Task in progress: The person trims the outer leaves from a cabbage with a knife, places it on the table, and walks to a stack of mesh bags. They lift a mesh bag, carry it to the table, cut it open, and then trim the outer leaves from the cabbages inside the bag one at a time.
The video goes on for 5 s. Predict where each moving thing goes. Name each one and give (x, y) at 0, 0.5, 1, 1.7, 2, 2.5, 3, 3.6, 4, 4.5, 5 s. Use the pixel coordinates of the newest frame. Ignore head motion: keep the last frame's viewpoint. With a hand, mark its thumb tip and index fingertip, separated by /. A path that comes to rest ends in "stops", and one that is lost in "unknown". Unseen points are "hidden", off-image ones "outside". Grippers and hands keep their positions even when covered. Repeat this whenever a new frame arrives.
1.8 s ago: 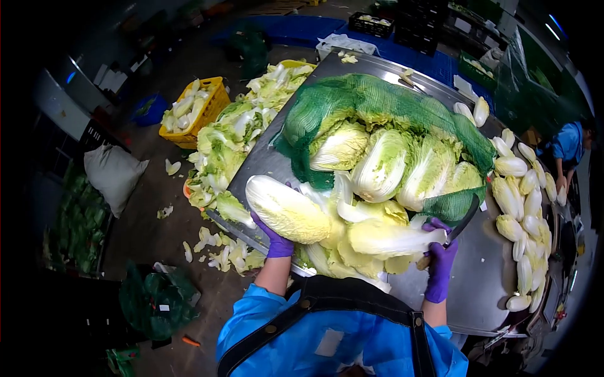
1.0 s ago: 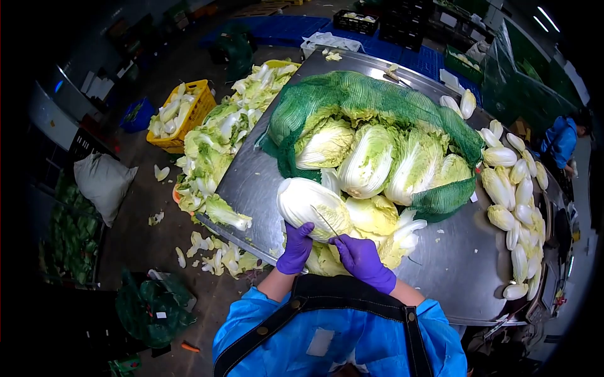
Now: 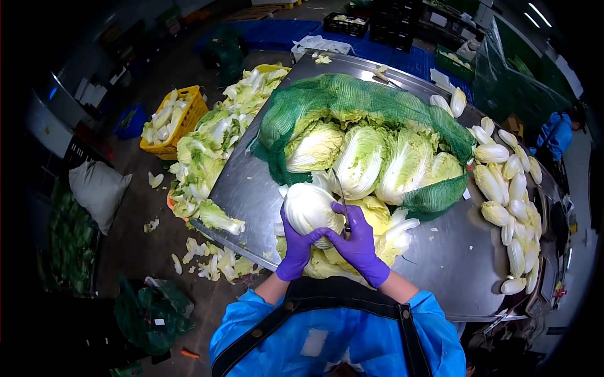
curved knife with wooden handle: (343, 205) (351, 205) (369, 198) (373, 206) (361, 211) (341, 227) (335, 236) (336, 240) (357, 231) (351, 216) (348, 221)
pale napa cabbage: (313, 213) (315, 216) (318, 219) (313, 220) (308, 226) (309, 230) (303, 227) (301, 226) (299, 216) (314, 225) (310, 221)
left hand: (323, 229)/(295, 201) (324, 233)/(296, 203) (311, 223)/(308, 205) (286, 214)/(301, 204) (273, 219)/(299, 200) (284, 220)/(303, 210) (279, 220)/(296, 206) (277, 220)/(295, 205) (283, 220)/(289, 202) (306, 239)/(304, 207) (301, 228)/(299, 203)
right hand: (327, 232)/(337, 207) (330, 230)/(335, 223) (347, 220)/(349, 213) (351, 230)/(355, 224) (346, 240)/(348, 216) (328, 249)/(334, 226) (343, 251)/(345, 255) (344, 254)/(345, 259) (343, 253)/(349, 246) (335, 242)/(344, 240) (333, 241)/(340, 231)

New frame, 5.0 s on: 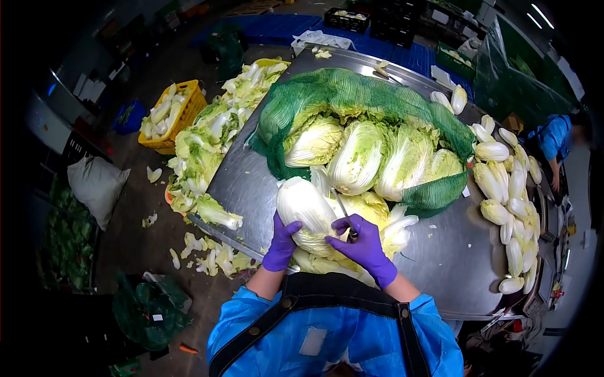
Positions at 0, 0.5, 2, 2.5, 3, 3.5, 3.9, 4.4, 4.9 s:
curved knife with wooden handle: (346, 217) (353, 216) (363, 210) (367, 218) (355, 225) (426, 269) (494, 220) (471, 198) (475, 238)
pale napa cabbage: (308, 216) (310, 217) (307, 219) (305, 205) (311, 209) (453, 224) (503, 202) hidden hidden
pile of loose pale cabbage leaves: (361, 226) (361, 226) (361, 226) (361, 226) (361, 226) (361, 226) (355, 220) (323, 217) (239, 182)
left hand: (299, 224)/(297, 198) (301, 227)/(299, 199) (273, 207)/(303, 192) (272, 200)/(292, 190) (280, 207)/(296, 198) (365, 241)/(383, 213) (380, 257)/(392, 235) (352, 245)/(362, 236) (254, 205)/(261, 195)
right hand: (331, 237)/(338, 227) (340, 231)/(344, 230) (346, 240)/(345, 225) (342, 245)/(347, 216) (333, 249)/(346, 213) (449, 260)/(441, 243) (503, 211)/(503, 209) (466, 188)/(465, 179) (471, 228)/(471, 219)

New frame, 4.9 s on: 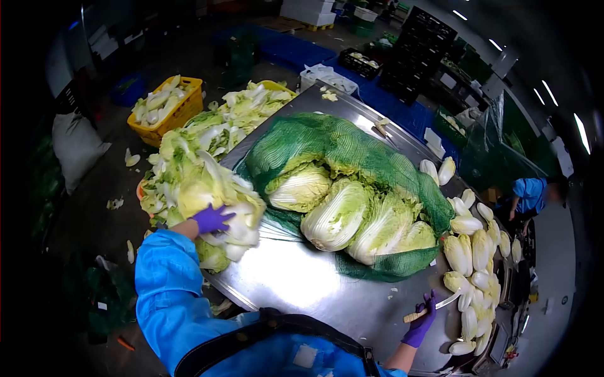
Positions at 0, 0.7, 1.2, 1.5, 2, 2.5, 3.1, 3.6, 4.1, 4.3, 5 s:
curved knife with wooden handle: (434, 307) (384, 263) (342, 263) (365, 269) (393, 284) (358, 288) (318, 290) (306, 283) (309, 281) stops
napa cabbage with green outer leaves: (337, 214) (342, 218) (307, 263) (299, 267) (269, 274) (277, 274) (278, 273) (276, 270) stops
pile of loose pale cabbage leaves: (215, 205) (201, 174) stops
green cabbage leaf with white rib: hidden hidden hidden hidden (268, 271) (333, 268) (345, 267) stops
left hand: (225, 234)/(234, 225) (343, 237)/(324, 200) (311, 285)/(302, 242) (285, 286)/(278, 251) (269, 272)/(272, 254) (288, 287)/(282, 249) (274, 292)/(271, 252) (275, 283)/(269, 258) (274, 281)/(271, 256) stops
right hand: (432, 298)/(434, 290) (369, 265)/(371, 251) (324, 278)/(332, 258) (344, 269)/(343, 265) (370, 279)/(376, 272) (329, 269)/(336, 264) (315, 306)/(320, 300) (304, 295)/(307, 291) stops

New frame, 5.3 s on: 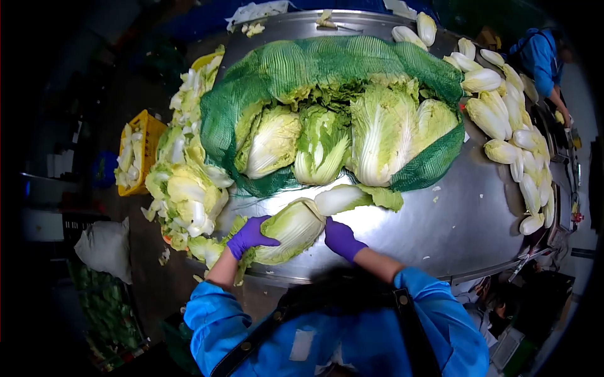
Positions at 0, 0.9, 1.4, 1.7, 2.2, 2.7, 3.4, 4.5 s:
curved knife with wooden handle: (321, 217) (299, 192) (284, 207) (276, 216) (289, 245) (288, 223) (286, 199) (285, 226)
napa cabbage with green outer leaves: (289, 231) (280, 258) (278, 260) (290, 261) (289, 264) (289, 251) (285, 247) (265, 243)
green cabbage leaf with white rib: (354, 198) (320, 127) (320, 143) stops
left hand: (280, 244)/(278, 220) (271, 260)/(244, 241) (264, 263)/(249, 243) (285, 266)/(254, 245) (280, 265)/(259, 250) (252, 232)/(244, 228) (293, 268)/(281, 254) (271, 257)/(243, 233)
right hand: (329, 231)/(328, 220) (300, 215)/(310, 198) (320, 229)/(327, 208) (280, 251)/(283, 221) (294, 272)/(294, 241) (286, 261)/(288, 231) (281, 237)/(288, 211) (286, 259)/(284, 213)

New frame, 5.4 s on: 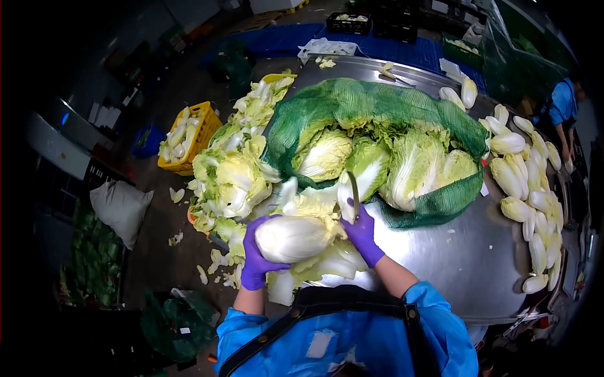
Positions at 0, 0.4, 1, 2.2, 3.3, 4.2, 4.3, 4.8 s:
curved knife with wooden handle: (356, 197) (350, 221) (367, 217) (375, 209) (337, 226) (409, 215) (392, 219) (342, 244)
napa cabbage with green outer leaves: (294, 238) (277, 235) (291, 220) (274, 229) (315, 239) (263, 225) (268, 225) (300, 227)
left hand: (293, 267)/(268, 218) (244, 243)/(243, 217) (260, 225)/(272, 209) (262, 244)/(264, 219) (323, 260)/(306, 217) (238, 230)/(245, 213) (241, 230)/(249, 212) (267, 228)/(283, 209)
right hand: (341, 220)/(351, 199) (341, 227)/(339, 228) (344, 232)/(347, 233) (364, 241)/(352, 224) (332, 258)/(330, 222) (396, 240)/(397, 219) (374, 245)/(383, 217) (326, 267)/(332, 232)

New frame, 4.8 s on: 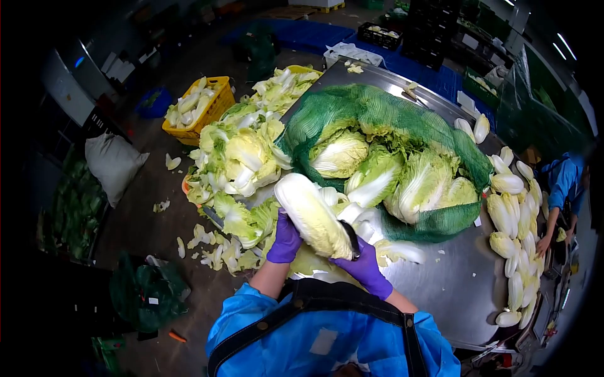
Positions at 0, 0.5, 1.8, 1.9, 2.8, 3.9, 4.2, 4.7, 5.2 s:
curved knife with wooden handle: (352, 239) (418, 215) (374, 227) (363, 224) (373, 218) (359, 239) (354, 248) (379, 230) (354, 234)
napa cabbage with green outer leaves: (312, 216) (311, 244) (313, 219) (321, 223) (328, 231) (319, 222) (319, 216) (314, 215) (327, 226)
left hand: (279, 210)/(295, 195) (303, 223)/(326, 220) (309, 225)/(302, 199) (321, 236)/(312, 203) (325, 249)/(323, 213) (285, 205)/(306, 198) (287, 205)/(305, 195) (286, 208)/(298, 199) (319, 230)/(315, 200)
right hand: (332, 259)/(344, 226) (392, 221)/(392, 211) (354, 247)/(358, 237) (346, 248)/(358, 219) (364, 248)/(356, 221) (337, 262)/(346, 228) (340, 253)/(344, 233) (366, 244)/(372, 226) (362, 249)/(358, 248)

